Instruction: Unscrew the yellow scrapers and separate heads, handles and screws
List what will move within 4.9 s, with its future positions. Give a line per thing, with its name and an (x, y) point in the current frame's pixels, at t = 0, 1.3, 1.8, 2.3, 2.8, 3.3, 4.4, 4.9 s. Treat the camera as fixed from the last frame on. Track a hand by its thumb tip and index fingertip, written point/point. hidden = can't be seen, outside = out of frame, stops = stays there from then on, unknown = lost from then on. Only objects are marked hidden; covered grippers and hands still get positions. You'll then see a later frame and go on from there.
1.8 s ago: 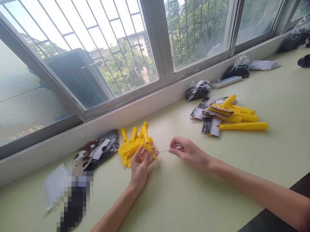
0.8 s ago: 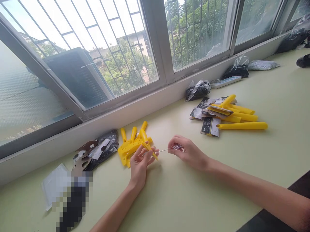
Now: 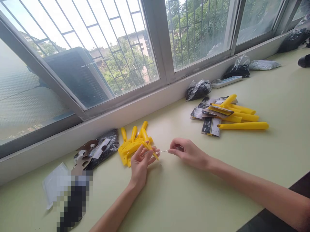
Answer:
small screwdriver: (170, 151) (171, 150) (171, 147) (171, 148) (170, 149) (169, 154) (183, 143) (216, 126)
yellow scraper: (147, 143) (147, 142) (136, 138) (140, 137) (137, 135) (140, 136) (141, 142) (141, 142)
yellow scraper: (235, 126) (235, 126) (235, 126) (235, 126) (235, 126) (235, 126) (235, 126) (243, 125)
left hand: (152, 151)/(151, 143) (152, 151)/(151, 143) (148, 147)/(143, 139) (146, 147)/(147, 145) (140, 146)/(142, 141) (144, 146)/(144, 141) (162, 166)/(169, 158) (200, 183)/(209, 161)
right hand: (169, 149)/(174, 154) (170, 151)/(173, 152) (172, 148)/(175, 150) (173, 148)/(175, 150) (172, 149)/(173, 151) (169, 157)/(170, 159) (184, 144)/(179, 146) (213, 123)/(216, 125)

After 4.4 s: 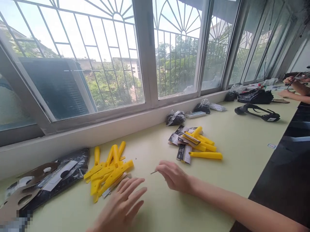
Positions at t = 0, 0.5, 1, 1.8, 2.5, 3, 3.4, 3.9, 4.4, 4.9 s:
small screwdriver: (160, 170) (188, 153) (177, 176) (170, 151) (166, 135) (97, 145) (154, 166) (160, 173) (161, 172) (161, 168)
yellow scraper: (200, 155) (206, 155) (183, 161) (155, 184) (136, 184) (135, 185) (133, 173) (133, 166) (131, 170) (147, 200)
cardboard packaging card: (184, 153) (182, 153) (170, 175) (152, 188) (159, 140) (49, 172) stops
left hand: (136, 199)/(145, 188) (173, 218)/(182, 191) (144, 186)/(141, 171) (152, 193)/(150, 193) (135, 179)/(134, 183) (138, 181)/(134, 176) (133, 175)/(131, 171) (134, 177)/(132, 172) (139, 181)/(133, 175) (147, 188)/(150, 176)
right hand: (161, 172)/(157, 174) (186, 151)/(188, 152) (171, 187)/(171, 166) (153, 182)/(152, 188) (161, 133)/(161, 135) (95, 150)/(98, 150) (154, 165)/(151, 163) (164, 173)/(161, 176) (164, 172)/(160, 174) (164, 166)/(161, 169)

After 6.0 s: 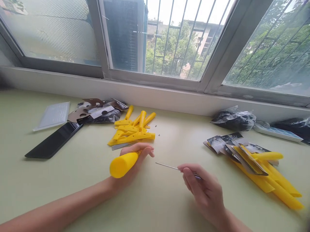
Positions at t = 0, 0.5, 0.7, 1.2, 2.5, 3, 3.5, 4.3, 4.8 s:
small screwdriver: (179, 169) (176, 170) (175, 168) (172, 171) (168, 171) (166, 168) (168, 170) (169, 168) (168, 175)
yellow scraper: (129, 160) (131, 144) (134, 148) (131, 147) (132, 148) (132, 148) (132, 148) (134, 149) (135, 149)
left hand: (150, 148)/(151, 152) (145, 143)/(142, 151) (148, 144)/(141, 159) (145, 141)/(137, 160) (147, 144)/(138, 162) (147, 144)/(138, 160) (148, 145)/(139, 161) (149, 147)/(140, 160) (150, 147)/(142, 161)
right hand: (186, 172)/(179, 172) (181, 171)/(176, 172) (180, 173)/(175, 172) (175, 176)/(166, 168) (171, 172)/(173, 185) (168, 170)/(169, 178) (169, 169)/(172, 181) (169, 171)/(169, 171) (169, 173)/(167, 173)

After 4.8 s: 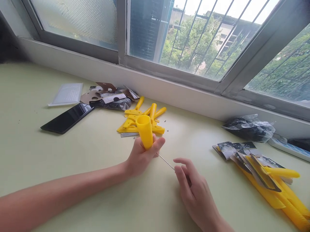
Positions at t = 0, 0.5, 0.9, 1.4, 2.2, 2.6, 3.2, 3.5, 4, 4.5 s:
small screwdriver: (175, 170) (176, 172) (176, 167) (176, 165) (174, 165) (175, 163) (175, 165) (173, 164) (174, 169) (176, 163)
yellow scraper: (147, 139) (142, 137) (141, 135) stops
left hand: (163, 140)/(152, 152) (158, 134)/(148, 149) (150, 129)/(145, 147) (147, 125)/(147, 143) (149, 127)/(147, 144) (150, 127)/(147, 144) (151, 127)/(147, 145) (152, 129)/(147, 146) stops
right hand: (177, 169)/(174, 168) (178, 173)/(184, 187) (178, 171)/(175, 175) (177, 169)/(174, 174) (177, 167)/(177, 177) (179, 165)/(177, 172) (176, 168)/(175, 168) (175, 167)/(175, 175) (175, 168)/(182, 186) (176, 165)/(175, 170)

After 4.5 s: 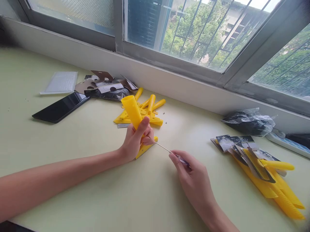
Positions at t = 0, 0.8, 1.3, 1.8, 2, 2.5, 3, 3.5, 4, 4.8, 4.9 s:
small screwdriver: (172, 153) (173, 154) (172, 156) (171, 157) (172, 156) (173, 153) (172, 152) (173, 149) (173, 150) (176, 149) (177, 149)
yellow scraper: (138, 123) (138, 123) (137, 124) (138, 124) (138, 123) (137, 124) (138, 124) (140, 121) (153, 158) (146, 150) (128, 118)
left hand: (148, 117)/(141, 136) (147, 118)/(141, 138) (147, 118)/(141, 138) (148, 119)/(141, 138) (148, 119)/(141, 138) (148, 118)/(140, 137) (148, 118)/(141, 137) (155, 129)/(147, 136) (154, 158)/(147, 151) (157, 155)/(144, 145) (142, 124)/(138, 131)
right hand: (172, 155)/(171, 161) (176, 156)/(174, 165) (173, 156)/(174, 166) (172, 157)/(174, 171) (171, 157)/(173, 164) (175, 155)/(173, 160) (174, 155)/(173, 159) (176, 152)/(173, 155) (176, 152)/(173, 155) (179, 152)/(174, 154) (180, 154)/(174, 155)

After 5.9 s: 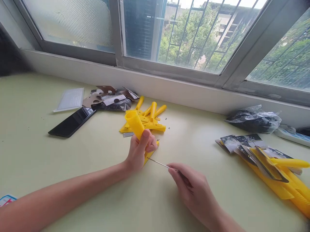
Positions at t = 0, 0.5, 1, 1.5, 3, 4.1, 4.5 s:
small screwdriver: (170, 168) (167, 170) (169, 169) (169, 167) (173, 165) (176, 164) (177, 165)
yellow scraper: (140, 132) (140, 132) (142, 132) (141, 132) (148, 135) (163, 142) (162, 143)
left hand: (147, 129)/(144, 147) (148, 129)/(144, 147) (148, 130)/(145, 147) (148, 130)/(145, 146) (155, 135)/(154, 149) (170, 154)/(175, 157) (169, 154)/(174, 156)
right hand: (173, 172)/(168, 174) (175, 178)/(166, 175) (172, 173)/(170, 179) (174, 171)/(169, 171) (177, 166)/(176, 174) (179, 166)/(178, 168) (179, 169)/(175, 163)

